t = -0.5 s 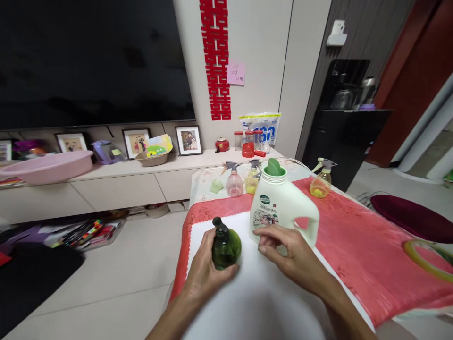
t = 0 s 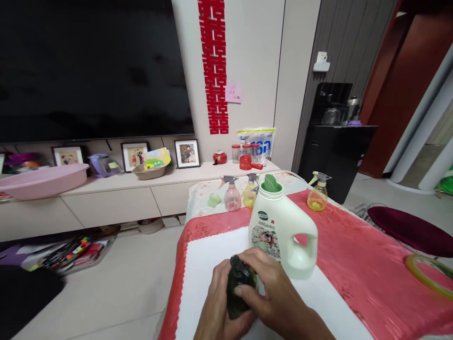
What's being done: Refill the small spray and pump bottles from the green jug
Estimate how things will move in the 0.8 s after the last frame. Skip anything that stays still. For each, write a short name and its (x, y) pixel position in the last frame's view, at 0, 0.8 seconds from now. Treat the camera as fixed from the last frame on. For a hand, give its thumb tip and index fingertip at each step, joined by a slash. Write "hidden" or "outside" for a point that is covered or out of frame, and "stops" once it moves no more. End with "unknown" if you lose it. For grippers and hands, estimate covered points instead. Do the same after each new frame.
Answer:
left hand: (253, 299)/(241, 261) (241, 283)/(241, 262)

